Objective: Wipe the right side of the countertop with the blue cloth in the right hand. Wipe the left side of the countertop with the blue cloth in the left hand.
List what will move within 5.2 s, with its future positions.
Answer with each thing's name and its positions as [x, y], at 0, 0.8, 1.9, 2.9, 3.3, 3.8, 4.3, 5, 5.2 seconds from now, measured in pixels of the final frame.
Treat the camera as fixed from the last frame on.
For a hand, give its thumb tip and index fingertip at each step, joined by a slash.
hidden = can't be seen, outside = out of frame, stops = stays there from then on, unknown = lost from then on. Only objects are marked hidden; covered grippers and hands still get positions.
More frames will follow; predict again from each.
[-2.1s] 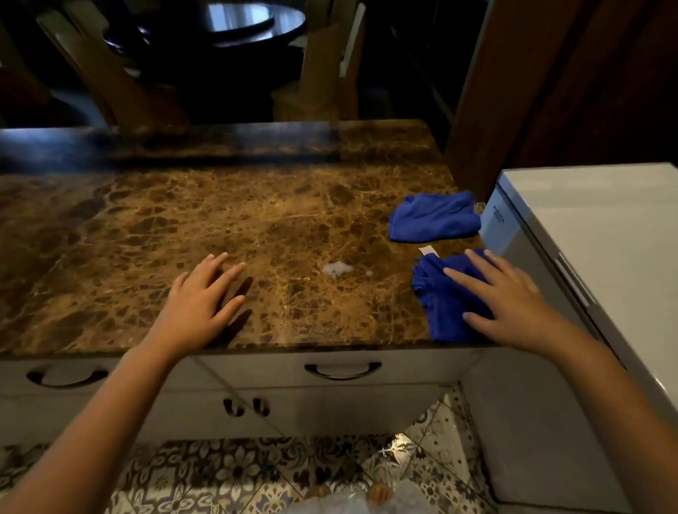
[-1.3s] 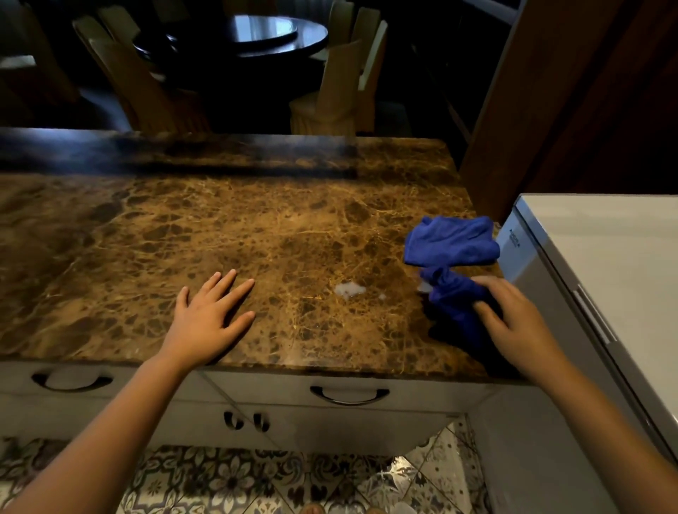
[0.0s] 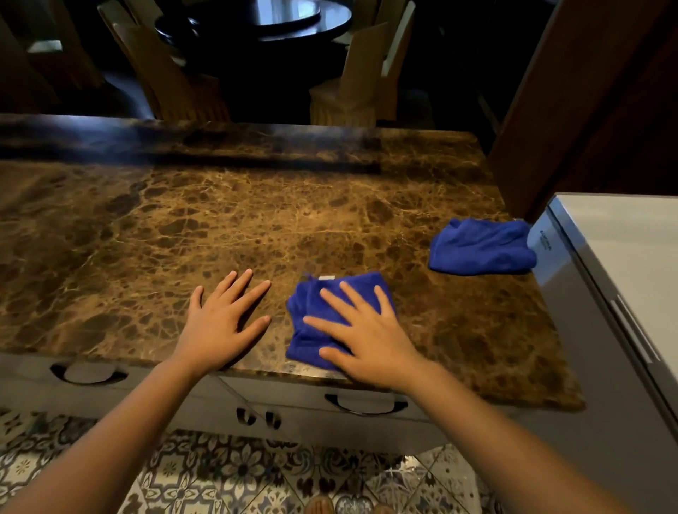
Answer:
blue cloth with white tag: [337, 318] [322, 318] [490, 327] [491, 341] [512, 346] [518, 344] [518, 344] [532, 349] [523, 350]
plain blue cloth: [482, 247] [482, 247] [482, 247] [482, 247] [482, 247] [489, 243] [490, 242] [322, 246] [275, 264]
left hand: [268, 315]/[269, 278] [267, 315]/[268, 278] [267, 315]/[267, 276] [272, 313]/[270, 278] [453, 252]/[471, 221] [483, 255]/[496, 236] [485, 258]/[495, 241] [308, 253]/[309, 238] [265, 280]/[266, 268]
right hand: [319, 347]/[307, 316] [307, 339]/[302, 303] [496, 358]/[490, 307] [481, 349]/[475, 296] [471, 341]/[465, 300] [479, 336]/[468, 298] [468, 339]/[467, 300] [427, 322]/[418, 290] [441, 325]/[432, 289]

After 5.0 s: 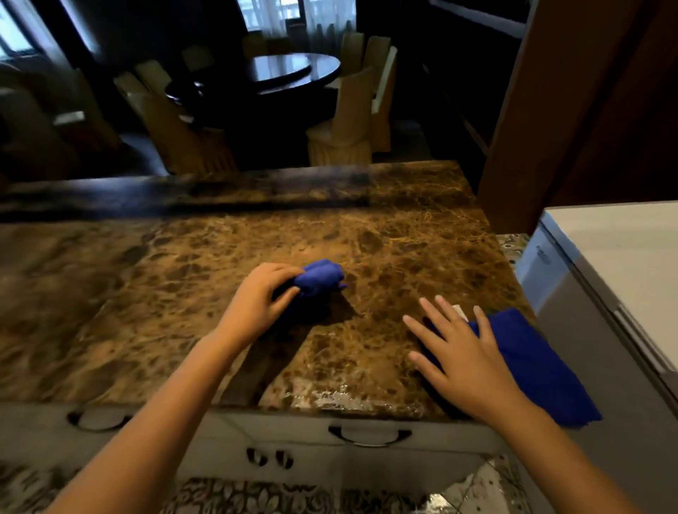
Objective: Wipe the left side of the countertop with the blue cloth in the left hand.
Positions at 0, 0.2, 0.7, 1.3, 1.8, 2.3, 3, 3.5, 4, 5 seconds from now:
plain blue cloth: [312, 280] [271, 300] [279, 282] [298, 316] [315, 376] [301, 429] [311, 260] [373, 331] [367, 400] [366, 279]
left hand: [298, 288]/[300, 274] [261, 316]/[264, 304] [286, 286]/[291, 264] [316, 330]/[324, 298] [332, 403]/[347, 364] [313, 467]/[328, 426] [327, 266]/[330, 245] [391, 355]/[409, 327] [381, 437]/[403, 402] [387, 289]/[390, 267]
right hand: [413, 346]/[406, 315] [429, 348]/[422, 313] [428, 346]/[421, 316] [452, 356]/[448, 321] [457, 356]/[448, 322] stops

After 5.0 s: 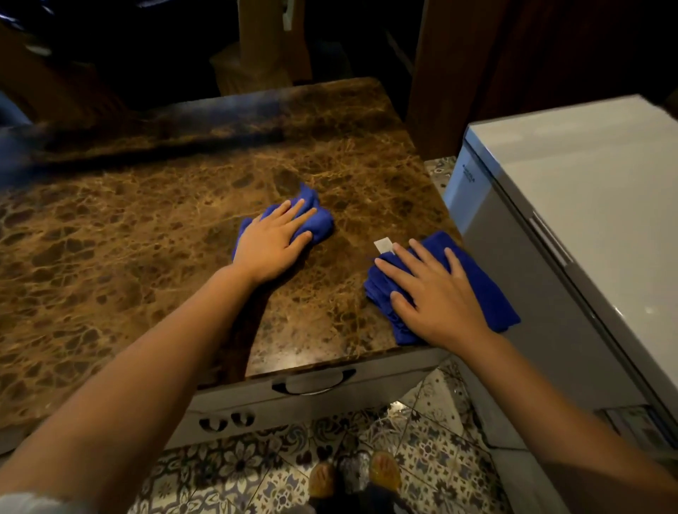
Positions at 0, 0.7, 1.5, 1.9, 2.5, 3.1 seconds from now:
plain blue cloth: [288, 225] [341, 340] [285, 392] [297, 226] [406, 205] [411, 203]
left hand: [312, 233]/[314, 208] [365, 367]/[383, 327] [298, 421]/[317, 387] [298, 242]/[303, 210] [411, 218]/[420, 186] [413, 228]/[427, 200]

